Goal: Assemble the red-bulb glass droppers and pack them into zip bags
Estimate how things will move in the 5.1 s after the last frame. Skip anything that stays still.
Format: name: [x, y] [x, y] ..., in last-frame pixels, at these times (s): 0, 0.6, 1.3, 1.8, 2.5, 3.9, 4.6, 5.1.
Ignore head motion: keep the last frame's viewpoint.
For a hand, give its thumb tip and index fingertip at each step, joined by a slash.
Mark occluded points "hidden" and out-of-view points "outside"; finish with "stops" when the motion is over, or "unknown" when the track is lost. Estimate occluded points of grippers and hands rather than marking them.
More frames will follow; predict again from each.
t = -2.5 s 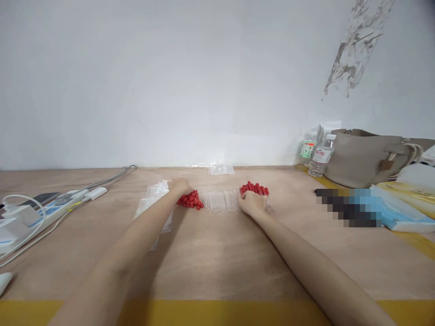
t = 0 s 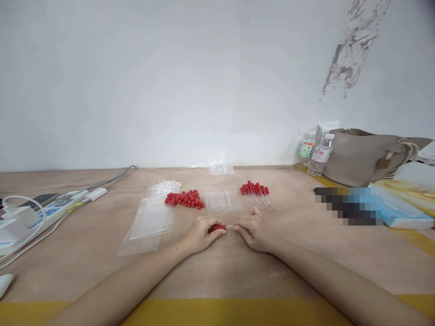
red rubber bulb: [219, 227] [220, 217] [262, 191] hidden hidden hidden hidden hidden
clear glass dropper tube: hidden hidden hidden hidden hidden [239, 205] [230, 224] [229, 227]
left hand: [225, 230]/[226, 230] [219, 225]/[220, 215] [214, 227]/[216, 225] [215, 227]/[217, 225] [207, 207]/[204, 211] [214, 221]/[218, 220] [219, 222]/[222, 225] [220, 225]/[222, 226]
right hand: [237, 226]/[237, 232] [238, 218]/[238, 225] [258, 193]/[260, 198] [239, 198]/[239, 197] [242, 194]/[243, 196] [243, 207]/[239, 203] [238, 227]/[234, 227] [237, 229]/[233, 232]

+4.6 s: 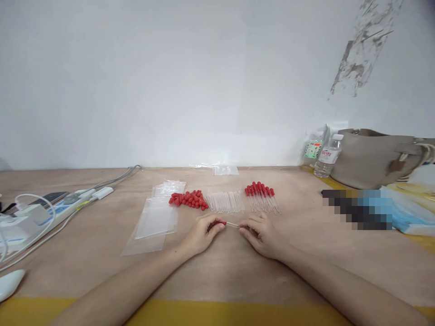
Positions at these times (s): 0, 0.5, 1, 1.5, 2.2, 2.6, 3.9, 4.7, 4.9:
red rubber bulb: [221, 223] [221, 225] [221, 231] [222, 235] [253, 187] hidden hidden hidden hidden
clear glass dropper tube: [235, 225] [234, 229] [235, 232] [233, 235] [259, 196] hidden hidden hidden hidden
left hand: [224, 224]/[226, 227] [224, 226]/[226, 228] [227, 234]/[228, 234] [228, 237]/[228, 236] [219, 229]/[221, 224] [218, 229]/[220, 229] [219, 229]/[220, 228] [194, 199]/[202, 200] [195, 198]/[197, 201]
right hand: [243, 229]/[238, 229] [241, 231]/[237, 233] [242, 231]/[238, 235] [237, 233]/[240, 242] [261, 198]/[257, 199] [254, 194]/[256, 200] [243, 199]/[246, 206] [247, 213]/[244, 210] [247, 213]/[241, 210]

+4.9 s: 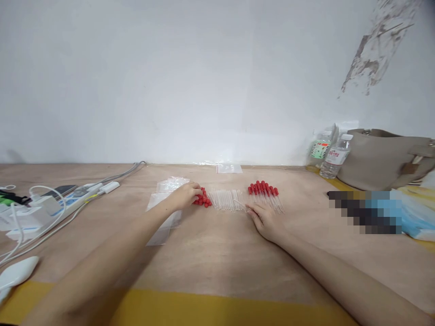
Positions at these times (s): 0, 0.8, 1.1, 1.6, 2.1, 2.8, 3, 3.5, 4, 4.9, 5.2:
red rubber bulb: hidden [221, 214] [220, 214] [220, 215] [221, 221] [222, 224] [222, 225] [246, 182] hidden hidden hidden
clear glass dropper tube: [247, 207] [239, 213] [235, 215] [234, 217] [235, 221] [234, 224] [233, 225] [255, 190] hidden hidden hidden
left hand: [198, 194]/[201, 198] [225, 218]/[218, 216] [224, 218]/[221, 212] [225, 218]/[225, 217] [227, 224]/[228, 224] [228, 228]/[230, 226] [228, 227]/[231, 226] [221, 222]/[223, 215] [221, 225]/[224, 216] [219, 221]/[219, 220] [207, 203]/[206, 201]
right hand: [250, 211]/[245, 208] [247, 218]/[245, 219] [244, 219]/[243, 221] [241, 221]/[241, 224] [243, 221]/[243, 224] [238, 222]/[243, 232] [238, 223]/[241, 233] [256, 191]/[257, 201] [246, 188]/[249, 193] [243, 191]/[245, 196] [246, 199]/[247, 199]

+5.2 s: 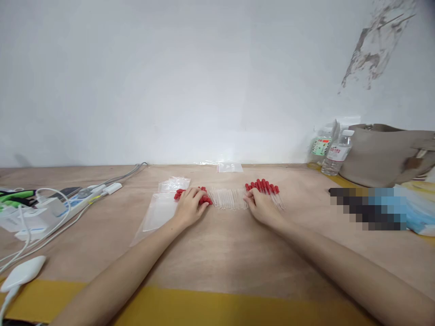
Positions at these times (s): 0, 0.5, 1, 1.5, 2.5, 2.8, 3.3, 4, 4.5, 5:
red rubber bulb: hidden hidden [224, 217] [224, 214] [224, 218] [226, 222] [225, 223] [254, 178] hidden hidden
clear glass dropper tube: hidden [244, 204] [245, 208] [236, 214] [235, 218] [236, 223] [235, 223] [260, 188] hidden hidden
left hand: [208, 203]/[207, 200] [204, 196]/[207, 195] [222, 221]/[223, 220] [227, 217]/[228, 214] [228, 219]/[231, 220] [230, 225]/[232, 225] [231, 226]/[230, 226] [222, 219]/[224, 212] [222, 219]/[223, 219] [222, 220]/[223, 220]
right hand: [246, 198]/[247, 198] [247, 209]/[245, 208] [249, 210]/[246, 210] [242, 219]/[238, 217] [242, 220]/[233, 218] [243, 223]/[237, 224] [238, 223]/[235, 229] [260, 191]/[257, 192] [255, 188]/[258, 192] [248, 194]/[250, 198]

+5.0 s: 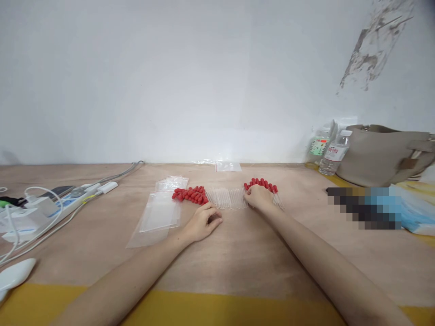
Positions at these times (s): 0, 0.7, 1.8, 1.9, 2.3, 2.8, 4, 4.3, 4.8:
red rubber bulb: hidden hidden [222, 219] [222, 217] [224, 215] [225, 224] [229, 216] [253, 181] hidden
clear glass dropper tube: hidden hidden [243, 214] [241, 215] [238, 217] [238, 225] [240, 221] [260, 191] hidden
left hand: [221, 220]/[222, 220] [206, 200]/[208, 198] [226, 223]/[227, 217] [226, 220]/[228, 219] [227, 218]/[229, 218] [230, 226]/[231, 227] [226, 221]/[227, 213] [220, 218]/[222, 215] [219, 218]/[215, 217]
right hand: [247, 194]/[248, 197] [244, 188]/[246, 194] [251, 217]/[248, 219] [250, 219]/[247, 220] [246, 222]/[243, 224] [244, 226]/[241, 230] [244, 217]/[244, 224] [256, 189]/[258, 199] [248, 188]/[254, 194]

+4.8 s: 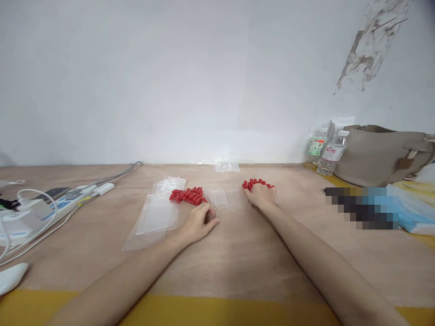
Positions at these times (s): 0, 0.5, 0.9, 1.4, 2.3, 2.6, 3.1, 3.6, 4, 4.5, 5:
red rubber bulb: hidden hidden hidden hidden [203, 198] [210, 207] [220, 213] [222, 220] [222, 224] [222, 222] [252, 185]
clear glass dropper tube: hidden hidden hidden [241, 180] [242, 207] [242, 209] [234, 216] [233, 221] [233, 224] [231, 222] [260, 192]
left hand: [217, 219]/[213, 218] [201, 204]/[203, 197] [207, 203]/[209, 202] [209, 206]/[211, 204] [205, 200]/[204, 200] [213, 207]/[214, 204] [224, 215]/[226, 214] [226, 221]/[228, 222] [228, 226]/[228, 227] [227, 225]/[229, 225] [206, 210]/[206, 206]
right hand: [247, 188]/[252, 194] [239, 194]/[244, 198] [240, 194]/[243, 198] [244, 186]/[244, 189] [244, 210]/[244, 211] [243, 211]/[239, 208] [238, 219]/[235, 220] [240, 222]/[235, 223] [237, 223]/[238, 228] [232, 222]/[233, 230] [258, 193]/[257, 197]

